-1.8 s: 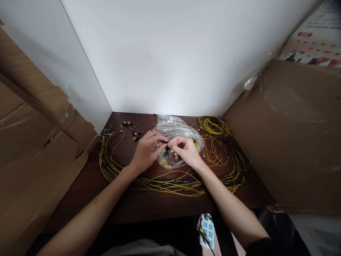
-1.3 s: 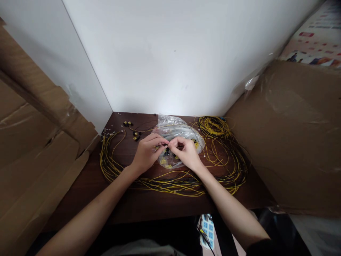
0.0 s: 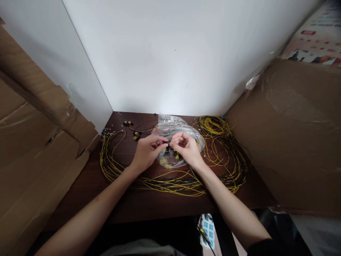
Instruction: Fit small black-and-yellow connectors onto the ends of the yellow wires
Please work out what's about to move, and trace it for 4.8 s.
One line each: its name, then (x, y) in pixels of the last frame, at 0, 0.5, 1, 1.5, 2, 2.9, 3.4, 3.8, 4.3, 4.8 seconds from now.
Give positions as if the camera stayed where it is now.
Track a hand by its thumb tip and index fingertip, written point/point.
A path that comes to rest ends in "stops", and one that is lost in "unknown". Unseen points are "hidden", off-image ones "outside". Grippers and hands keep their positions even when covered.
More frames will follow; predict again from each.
thin yellow wire: (172, 144) (173, 144) (172, 144) (171, 143) (170, 142) (170, 143) (171, 142) (177, 137) (173, 141) (173, 140)
left hand: (167, 145)/(168, 141) (168, 146)/(169, 143) (167, 146)/(169, 144) (167, 145)/(167, 142) (166, 143)/(166, 140) (168, 142)/(169, 141) (171, 144)/(170, 154) (173, 145)/(176, 148) stops
right hand: (170, 144)/(173, 140) (170, 146)/(176, 145) (168, 145)/(174, 145) (168, 143)/(170, 147) (170, 141)/(171, 146) (167, 144)/(168, 148) (170, 141)/(170, 142) (180, 133)/(178, 135) (172, 140)/(173, 143) (174, 138)/(173, 141)

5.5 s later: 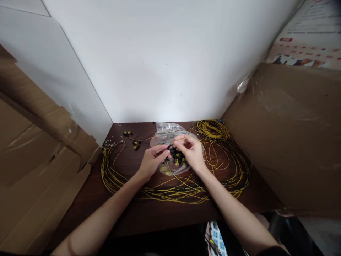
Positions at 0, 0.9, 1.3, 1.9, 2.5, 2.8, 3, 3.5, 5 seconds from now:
right hand: (175, 142)/(175, 140) (170, 147)/(169, 149) (171, 147)/(172, 149) (172, 145)/(172, 144) (174, 142)/(173, 146) (173, 143)/(172, 146) (171, 145)/(170, 147) stops

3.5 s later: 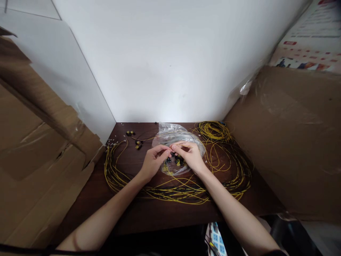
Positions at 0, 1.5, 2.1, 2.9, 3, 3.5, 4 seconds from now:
right hand: (172, 147)/(170, 147) (172, 146)/(171, 148) (178, 142)/(176, 144) (174, 145)/(174, 147) (172, 148)/(172, 149) (175, 144)/(174, 146) (172, 147)/(170, 150)

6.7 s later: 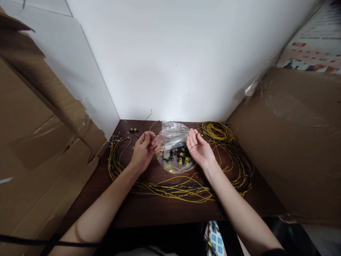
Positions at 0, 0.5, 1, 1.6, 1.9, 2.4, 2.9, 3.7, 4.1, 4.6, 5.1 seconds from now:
thin yellow wire: (172, 139) (173, 137) (171, 138) (171, 139) (173, 137) (174, 140) (172, 143) (157, 155) (171, 149) (172, 151) (173, 148)
small black connector: hidden hidden hidden hidden hidden hidden hidden (161, 160) (171, 149) (172, 151) (173, 148)
left hand: (151, 132)/(155, 138) (153, 133)/(159, 137) (163, 141)/(168, 136) (157, 136)/(163, 136) (155, 136)/(159, 137) (161, 141)/(166, 144) (166, 145)/(170, 149) (146, 129)/(148, 134) (169, 149)/(170, 148) (170, 152)/(175, 150) (169, 150)/(173, 148)
right hand: (197, 134)/(196, 131) (198, 132)/(194, 128) (185, 137)/(179, 134) (184, 138)/(179, 136) (198, 131)/(189, 144) (190, 134)/(184, 149) (176, 144)/(173, 141) (164, 163)/(160, 163) (171, 151)/(170, 150) (172, 151)/(171, 151) (174, 149)/(172, 151)

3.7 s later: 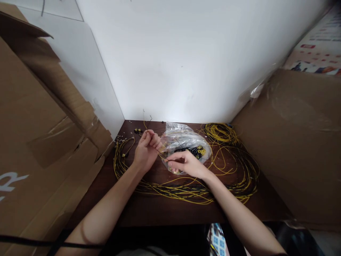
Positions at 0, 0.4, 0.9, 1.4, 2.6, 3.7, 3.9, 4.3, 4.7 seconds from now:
thin yellow wire: (162, 155) (176, 149) (176, 151) (177, 149) (176, 142) (171, 150) (173, 150) (174, 149) (173, 144)
small black connector: (166, 161) (176, 150) (176, 151) (177, 149) (182, 143) (175, 150) (175, 151) (177, 149) (180, 145)
left hand: (152, 130)/(153, 134) (174, 149)/(174, 149) (174, 153)/(179, 150) (173, 151)/(178, 149) (166, 140)/(168, 142) (166, 141)/(162, 147) (171, 152)/(170, 151) (169, 149)/(166, 147) (163, 141)/(157, 135)
right hand: (168, 164)/(164, 163) (176, 152)/(175, 151) (176, 151)/(175, 152) (179, 150)/(176, 152) (184, 144)/(181, 145) (178, 151)/(176, 150) (178, 152)/(176, 151) (181, 150)/(178, 150) (182, 147)/(181, 147)

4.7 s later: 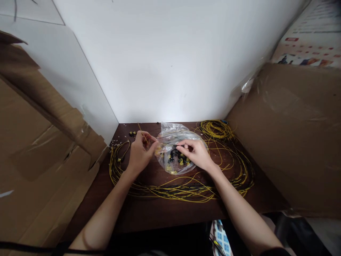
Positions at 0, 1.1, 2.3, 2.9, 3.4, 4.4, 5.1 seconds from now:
thin yellow wire: (168, 145) (176, 151) (208, 144) (214, 139) (217, 138) (212, 142) (210, 143)
small black connector: (175, 146) hidden (157, 139) (153, 137) (151, 137) (148, 136) (148, 136)
left hand: (158, 143)/(151, 138) (173, 157)/(180, 148) (157, 142)/(158, 142) (151, 139)/(150, 135) (148, 138)/(149, 138) (140, 136)/(141, 137) (136, 135)/(138, 133)
right hand: (178, 148)/(177, 147) (175, 152)/(176, 156) (264, 150)/(261, 149) (288, 145)/(289, 139) (291, 136)/(295, 134) (282, 145)/(283, 141) (275, 151)/(274, 145)

